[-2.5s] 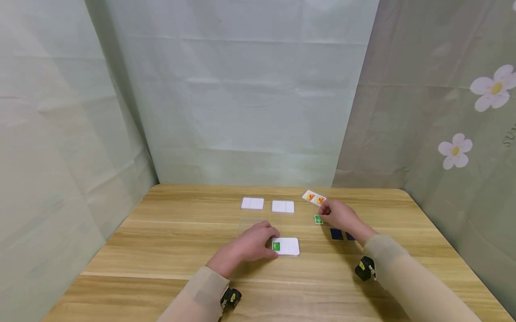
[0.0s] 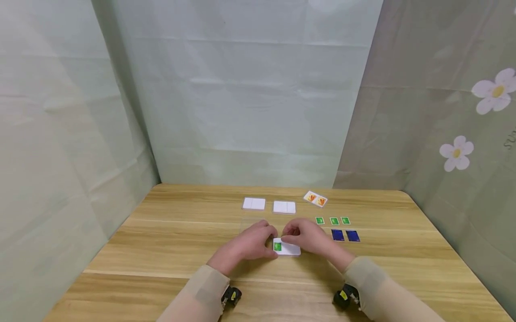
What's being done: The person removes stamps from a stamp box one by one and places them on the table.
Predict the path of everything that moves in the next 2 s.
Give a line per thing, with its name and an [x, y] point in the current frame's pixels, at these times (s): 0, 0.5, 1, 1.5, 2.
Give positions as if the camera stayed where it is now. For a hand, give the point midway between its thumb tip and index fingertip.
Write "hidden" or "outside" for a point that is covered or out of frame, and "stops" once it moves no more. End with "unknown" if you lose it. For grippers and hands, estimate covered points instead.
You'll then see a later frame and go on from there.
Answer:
green stamp: [277, 246] [278, 246] [280, 243] [282, 241] [288, 228]
right hand: [274, 239] [273, 242] [275, 240] [276, 237] [284, 225]

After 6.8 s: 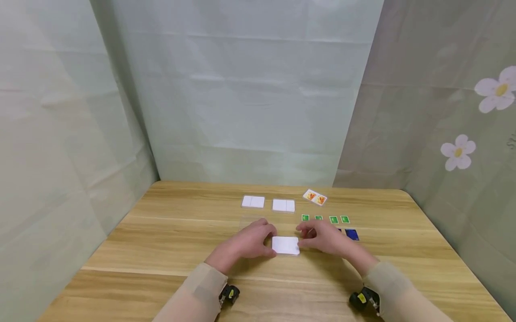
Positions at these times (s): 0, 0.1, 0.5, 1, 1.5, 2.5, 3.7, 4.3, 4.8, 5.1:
clear plastic lid: [252, 222] [252, 222] [252, 222] [252, 222] [253, 222] [254, 223] [268, 230] [285, 240] stops
left hand: [267, 248] [267, 248] [267, 248] [267, 247] [258, 232] [241, 225] [257, 228] [273, 241] [275, 245] [275, 246]
right hand: [288, 240] [287, 242] [288, 247] stops

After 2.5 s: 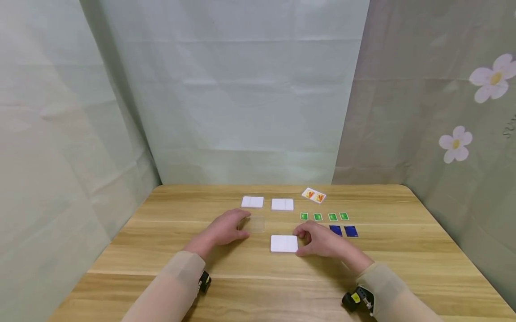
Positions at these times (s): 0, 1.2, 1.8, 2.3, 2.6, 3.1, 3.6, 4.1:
clear plastic lid: [252, 223] [266, 229] [283, 239] [284, 242] stops
left hand: [240, 225] [255, 227] [271, 240] [273, 244] [273, 245] [273, 246] [271, 246] [267, 256]
right hand: [287, 248] [286, 248] [287, 248] [285, 247] [286, 246] [286, 248] [287, 246] [293, 256]

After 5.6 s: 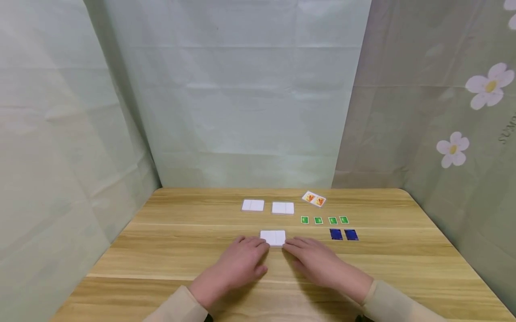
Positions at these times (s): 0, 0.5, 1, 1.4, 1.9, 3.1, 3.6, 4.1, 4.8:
white stamp box tray: [272, 238] [262, 231] [252, 226] [250, 227] stops
clear plastic lid: [272, 237] [262, 230] [252, 226] [250, 226] stops
left hand: [259, 260] [249, 251] [239, 244] [236, 243] [247, 238] [280, 212] [284, 206] stops
right hand: [280, 255] [268, 248] [256, 244] [254, 243] [269, 236] [312, 204] stops

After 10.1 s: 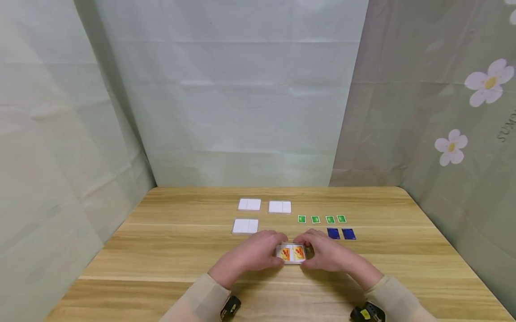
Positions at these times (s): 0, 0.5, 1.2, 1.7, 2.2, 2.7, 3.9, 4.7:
clear plastic lid: [291, 252] [291, 252] [290, 246] [280, 233] [280, 227] stops
left hand: [276, 254] [275, 256] [272, 249] [265, 233] [266, 228] [265, 229] [273, 244] [273, 256]

